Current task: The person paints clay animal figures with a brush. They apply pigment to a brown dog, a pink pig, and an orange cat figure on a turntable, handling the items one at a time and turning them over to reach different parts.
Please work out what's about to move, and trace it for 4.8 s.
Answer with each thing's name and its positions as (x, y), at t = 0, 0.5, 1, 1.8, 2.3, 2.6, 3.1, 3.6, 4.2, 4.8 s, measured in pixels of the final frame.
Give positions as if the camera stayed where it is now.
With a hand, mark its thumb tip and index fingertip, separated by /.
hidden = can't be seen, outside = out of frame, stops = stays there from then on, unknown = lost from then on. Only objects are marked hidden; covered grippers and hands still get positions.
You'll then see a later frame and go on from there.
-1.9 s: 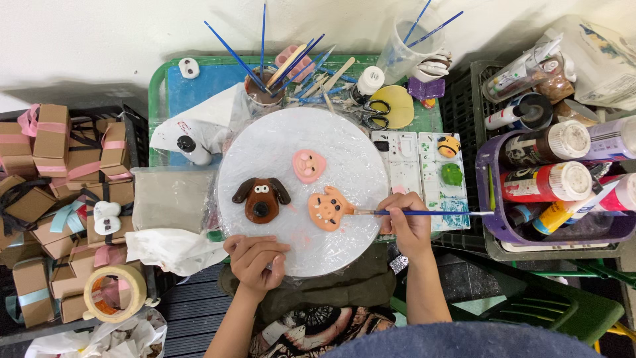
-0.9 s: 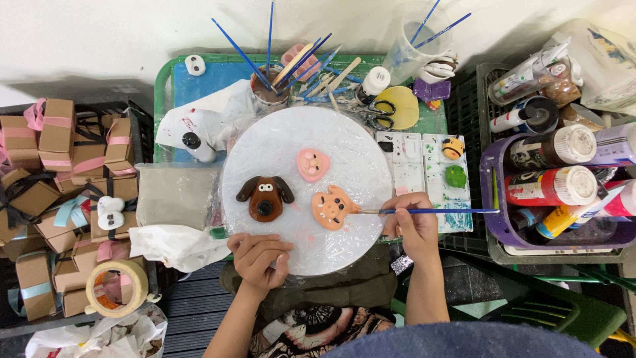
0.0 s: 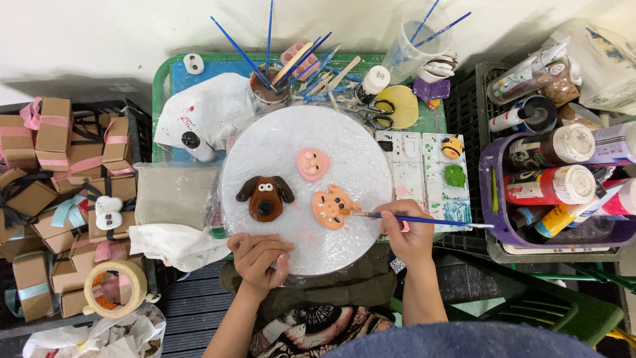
blue-handled flat paintbrush: (422, 220) (350, 265) (420, 229) (413, 238) (371, 253) (369, 253) (363, 271) (365, 272) (423, 232) (409, 227)
left hand: (283, 249)/(282, 257) (325, 277)/(319, 269) (280, 247)/(270, 233) (269, 239)/(253, 216) (271, 238)/(256, 216) (270, 235)/(254, 215) (268, 233)/(260, 219) stops
right hand: (386, 213)/(386, 213) (337, 246)/(333, 238) (406, 213)/(392, 207) (374, 207)/(370, 204) (345, 227)/(348, 222) (350, 224)/(352, 220) (343, 252)/(354, 251) (347, 255)/(349, 255) (403, 217)/(400, 214) (387, 213)/(389, 206)

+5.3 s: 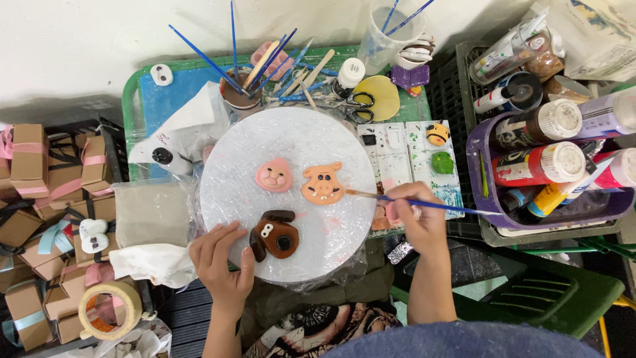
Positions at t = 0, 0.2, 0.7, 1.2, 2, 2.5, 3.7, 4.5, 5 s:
blue-handled flat paintbrush: (422, 203) (435, 206) (408, 217) (423, 204) (356, 157) (311, 126) (402, 125) (469, 212) (371, 201)
left hand: (248, 245)/(243, 232) (249, 244)/(244, 233) (248, 245)/(244, 233) (250, 247)/(244, 233) (254, 252)/(254, 244) (255, 252)/(253, 245) (258, 258)/(257, 253) (269, 223)/(250, 195) (266, 235)/(235, 207)
right hand: (398, 200)/(394, 196) (417, 197)/(419, 193) (386, 215)/(389, 210) (405, 198)/(406, 197) (333, 165)/(335, 163) (297, 150)/(303, 145) (387, 124)/(386, 125) (457, 202)/(459, 202) (347, 201)/(346, 198)

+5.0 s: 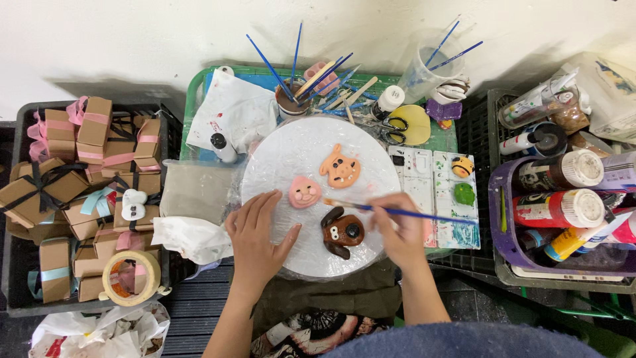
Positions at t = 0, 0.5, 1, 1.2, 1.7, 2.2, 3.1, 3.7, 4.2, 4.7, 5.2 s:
blue-handled flat paintbrush: (399, 212) (388, 197) (390, 208) (386, 211) (388, 237) (375, 246) (375, 257) (363, 260) (369, 257) (359, 238) (337, 157)
left hand: (298, 226)/(276, 195) (304, 239)/(280, 207) (311, 247)/(282, 215) (312, 248)/(281, 214) (311, 250)/(285, 218) (310, 250)/(286, 220) (309, 249)/(288, 221) (299, 258)/(286, 222) (300, 258)/(285, 224) (295, 258)/(280, 226) (296, 257)/(280, 228)
right hand: (377, 209)/(376, 205) (363, 193)/(362, 193) (360, 206)/(360, 204) (361, 209)/(360, 207) (360, 228)/(360, 221) (348, 233)/(350, 228) (354, 239)/(358, 235) (343, 250)/(345, 247) (349, 235)/(348, 230) (327, 229)/(330, 227) (314, 172)/(316, 172)

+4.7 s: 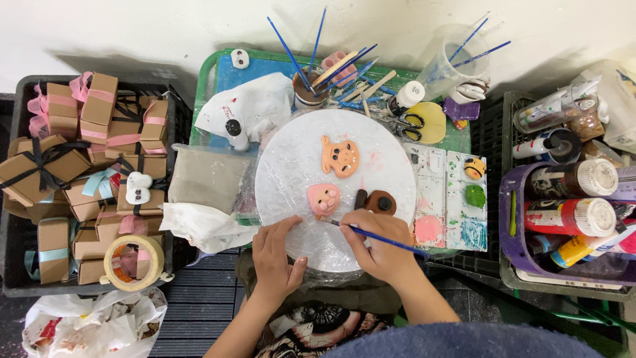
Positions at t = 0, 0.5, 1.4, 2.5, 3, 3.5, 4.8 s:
blue-handled flat paintbrush: (376, 237) (358, 153) (531, 269) (526, 292) (516, 288) (511, 305) (434, 275)
brown clay dog figure: (378, 204) (378, 204) (378, 204) (378, 204) (341, 236) (333, 240) (341, 239)
left hand: (307, 253)/(292, 219) (307, 252)/(293, 221) (322, 263)/(319, 261) (333, 255)/(311, 210) (348, 246)/(329, 202) (320, 233)/(327, 203) (322, 227)/(343, 207)
right hand: (343, 226)/(346, 224) (333, 167)/(335, 166) (514, 247)/(518, 249) (513, 271)/(516, 271) (503, 268)/(506, 267) (503, 273)/(495, 266) (423, 265)/(420, 259)

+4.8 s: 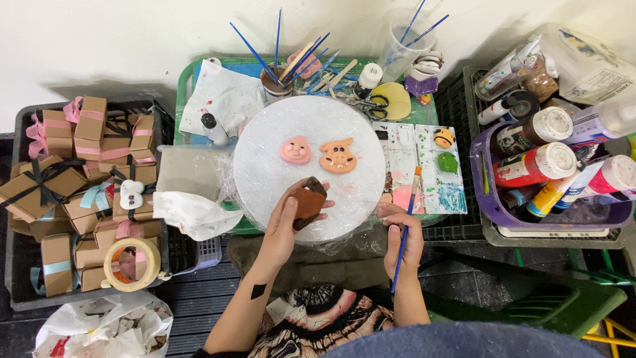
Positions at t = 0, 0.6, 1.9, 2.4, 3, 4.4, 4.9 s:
blue-handled flat paintbrush: (405, 231) (412, 235) (486, 193) (400, 225) (383, 260) (382, 263) (393, 208)
brown clay dog figure: (308, 203) (305, 207) (321, 199) (318, 199) stops
left hand: (291, 197)/(311, 179) (308, 203)/(311, 186) (321, 224)/(318, 174) (320, 233)/(304, 178) (316, 229)/(303, 180) stops
right hand: (393, 223)/(390, 219) (413, 229)/(397, 214) (472, 187)/(473, 183) (377, 222)/(381, 218) (363, 243)/(365, 240) (361, 244)/(363, 242) (375, 205)/(373, 203)

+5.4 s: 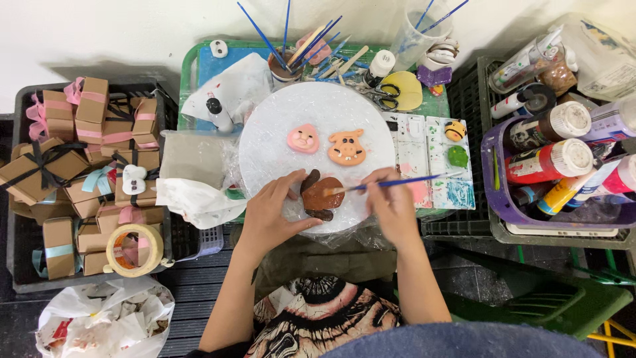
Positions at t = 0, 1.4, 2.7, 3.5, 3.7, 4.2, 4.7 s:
blue-handled flat paintbrush: (388, 183) (394, 170) (355, 154) (403, 154) (424, 171) (426, 172) (417, 195)
brown clay dog figure: (322, 195) (324, 197) (325, 198) (331, 200) (336, 203) stops
left hand: (319, 224)/(302, 173) (307, 197)/(291, 169) (309, 199)/(286, 168) (324, 208)/(301, 176) (330, 213)/(313, 180) (328, 207)/(315, 184) (329, 208)/(316, 185)
right hand: (369, 185)/(366, 184) (375, 167)/(373, 166) (331, 163)/(329, 159) (378, 154)/(377, 151) (404, 167)/(403, 163) (402, 173)/(400, 167) (394, 191)/(393, 187)

